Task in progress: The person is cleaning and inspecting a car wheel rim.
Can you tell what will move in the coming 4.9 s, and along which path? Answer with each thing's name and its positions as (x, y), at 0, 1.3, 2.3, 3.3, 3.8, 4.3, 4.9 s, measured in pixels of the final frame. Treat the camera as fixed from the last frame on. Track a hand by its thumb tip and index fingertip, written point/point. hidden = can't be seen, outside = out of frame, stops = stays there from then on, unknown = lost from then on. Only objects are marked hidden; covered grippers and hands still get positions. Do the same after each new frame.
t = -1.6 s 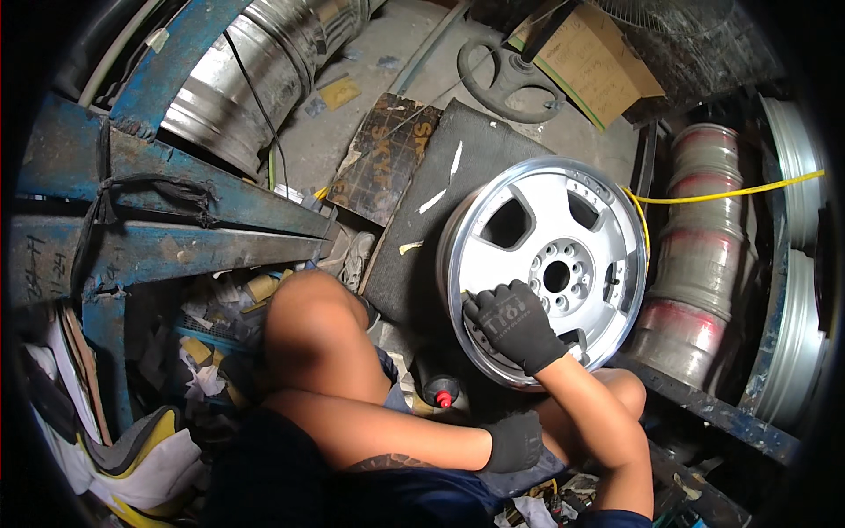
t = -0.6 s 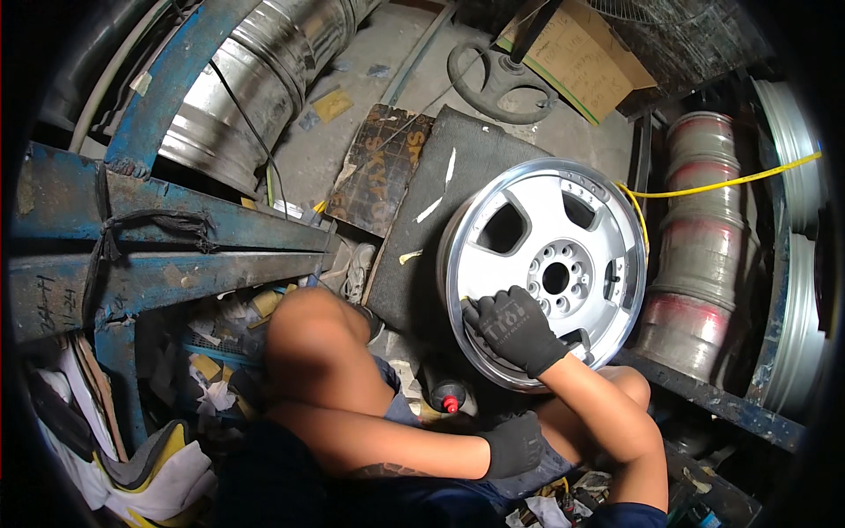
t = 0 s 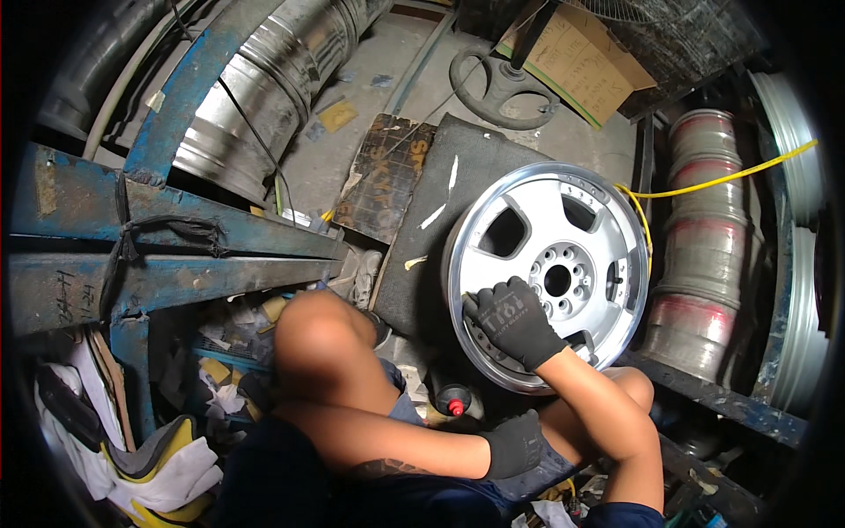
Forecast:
small yellow-grey sanding pad: (469, 296) (516, 288) (551, 328) (492, 305) (477, 302) stops
left hand: (529, 454)/(527, 450) (506, 449)/(509, 442) (508, 458)/(513, 448) (518, 449)/(515, 445) (523, 455)/(519, 451) (528, 461)/(527, 458) (598, 439)/(605, 439)
right hand: (483, 317)/(479, 305) (529, 312)/(519, 299) (553, 342)/(557, 326) (491, 319)/(503, 310) (487, 322)/(480, 307) (484, 324)/(476, 306) (491, 320)/(476, 300)

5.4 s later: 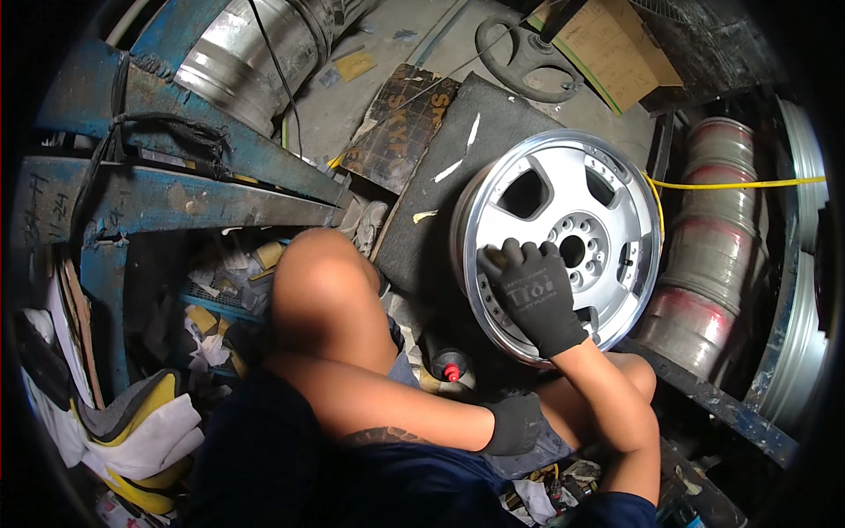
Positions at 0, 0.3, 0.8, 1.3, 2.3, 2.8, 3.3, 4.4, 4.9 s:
small yellow-grey sanding pad: (491, 252) (493, 255) (487, 267) (485, 258) (489, 258) (484, 254) (610, 275) (526, 333) (550, 309)
grey sandpaper sheet: hidden hidden hidden hidden hidden hidden hidden (448, 393) (294, 335)
left hand: (563, 431)/(569, 425) (552, 431)/(548, 435) (518, 432)/(515, 429) (516, 431)/(513, 429) (514, 431)/(511, 427) (512, 428)/(506, 424) (498, 412)/(497, 406) (430, 415)/(435, 395) (298, 348)/(296, 330)
right hand: (501, 281)/(488, 260) (506, 285)/(493, 262) (498, 290)/(483, 265) (500, 283)/(493, 266) (501, 288)/(491, 261) (494, 280)/(482, 259) (603, 304)/(603, 271) (521, 346)/(527, 328) (547, 318)/(547, 298)

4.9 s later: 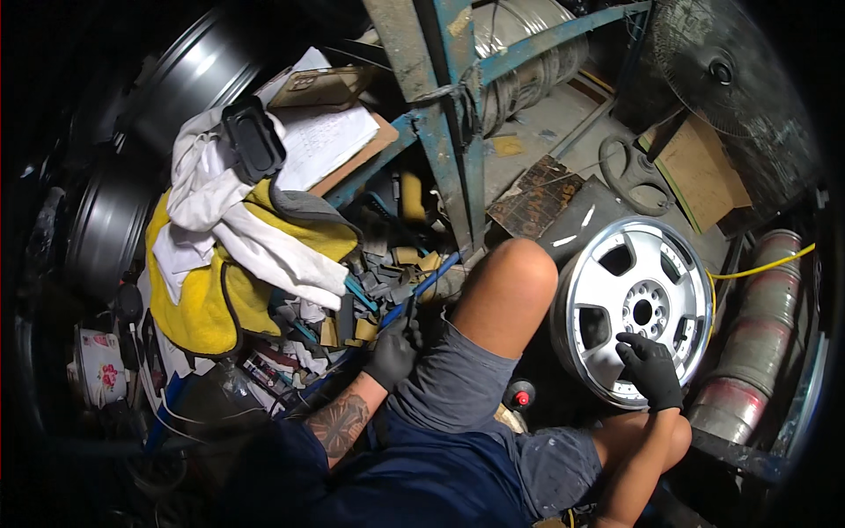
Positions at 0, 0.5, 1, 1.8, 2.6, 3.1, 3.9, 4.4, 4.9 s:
small yellow-grey sanding pad: (623, 346) (621, 367) (643, 392) (642, 390) hidden hidden (597, 366) (583, 350) (589, 363)
left hand: (407, 329)/(413, 314) (362, 246)/(371, 248) (567, 406)/(580, 396) (501, 474)/(499, 462) (482, 460)/(479, 452) (486, 451)/(488, 443) (520, 466)/(508, 454) (524, 453)/(511, 446) (538, 452)/(523, 445)
right hand: (620, 350)/(622, 340) (621, 373)/(624, 362) (640, 398)/(642, 386) (633, 397)/(645, 382) (611, 373)/(623, 358) (606, 377)/(618, 361) (592, 373)/(602, 353) (576, 358)/(584, 340) (582, 372)/(590, 350)

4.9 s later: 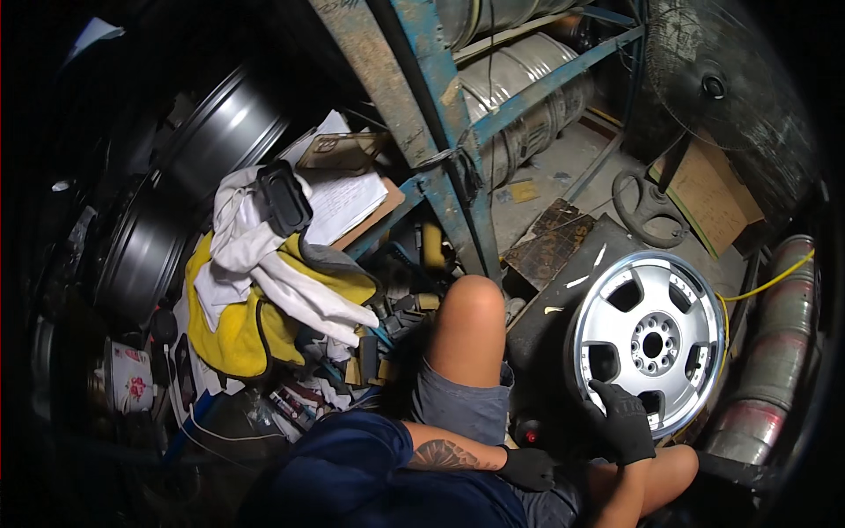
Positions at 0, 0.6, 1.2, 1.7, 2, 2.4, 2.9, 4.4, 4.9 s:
silver five-spoke wheel rim: (650, 345) (650, 345) (650, 345) (650, 345) (650, 345) (650, 342) (657, 347) (669, 349) (650, 349)
small yellow-grey sanding pad: (595, 397) (604, 400) (681, 418) hidden hidden hidden hidden hidden hidden
left hand: (550, 487)/(536, 480) (541, 495)/(531, 488) (565, 411)/(562, 395) (602, 409)/(642, 380) (593, 400)/(642, 367) (605, 405)/(639, 372) (637, 407)/(666, 394) (632, 381)/(654, 367) (632, 333)/(623, 302)
right hand: (588, 406)/(596, 385) (599, 404)/(606, 391) (674, 418)/(688, 411) (671, 415)/(678, 411) (665, 417)/(671, 413) (567, 363)/(566, 368) (580, 334)/(577, 332) (644, 364)/(639, 361) (627, 396)/(627, 405)

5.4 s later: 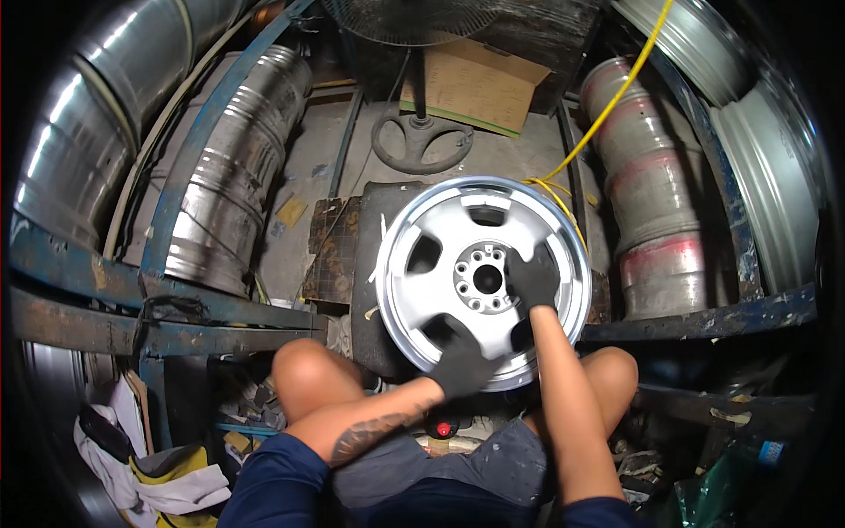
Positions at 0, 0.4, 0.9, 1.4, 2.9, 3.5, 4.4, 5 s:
left hand: (511, 359)/(461, 327) (524, 343)/(516, 324) (462, 296)/(426, 260) (467, 304)/(426, 276) (477, 394)/(469, 391) (511, 464)/(521, 456) (466, 382)/(470, 372) (355, 231)/(358, 228)
right hand: (510, 254)/(537, 246) (494, 303)/(493, 290) (520, 311)/(539, 299) (548, 307)/(539, 271) (440, 330)/(428, 310) (428, 354)/(408, 330) (462, 361)/(458, 337) (428, 384)/(421, 362)

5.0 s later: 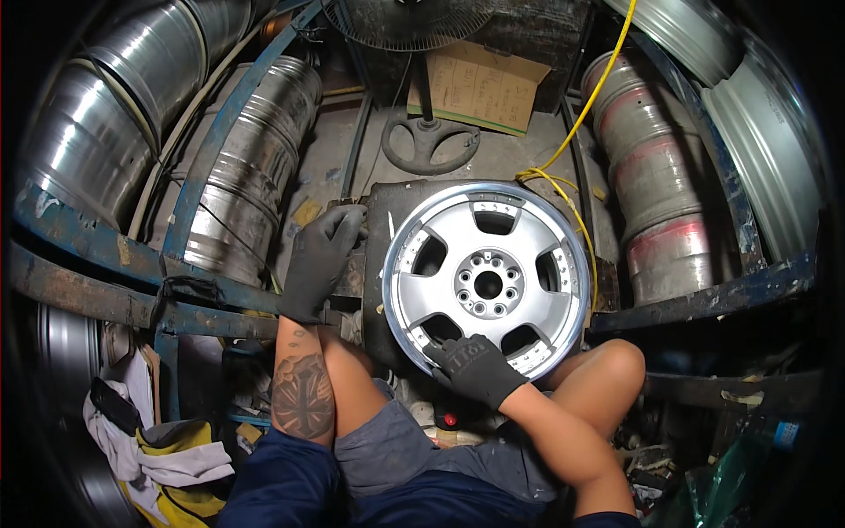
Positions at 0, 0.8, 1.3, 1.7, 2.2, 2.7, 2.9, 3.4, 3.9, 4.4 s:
small yellow-grey sanding pad: (434, 354) (445, 357) (436, 365) hidden hidden hidden hidden hidden hidden (451, 365)
left hand: (361, 216)/(365, 216) (313, 231)/(328, 235) (330, 242)/(339, 242) (326, 260)/(338, 258) (302, 260)/(311, 261) (288, 239)/(300, 243) (289, 238)/(300, 240) (312, 264)/(321, 271) (313, 272)/(320, 278) (332, 261)/(342, 262)
right hand: (436, 370)/(429, 349) (435, 386)/(428, 367) (426, 390)/(420, 368) (438, 386)/(434, 370) (490, 387)/(489, 365) (473, 388)/(472, 368) (464, 379)/(461, 358) (453, 379)/(452, 358) (460, 374)/(458, 352) (451, 377)/(449, 357)

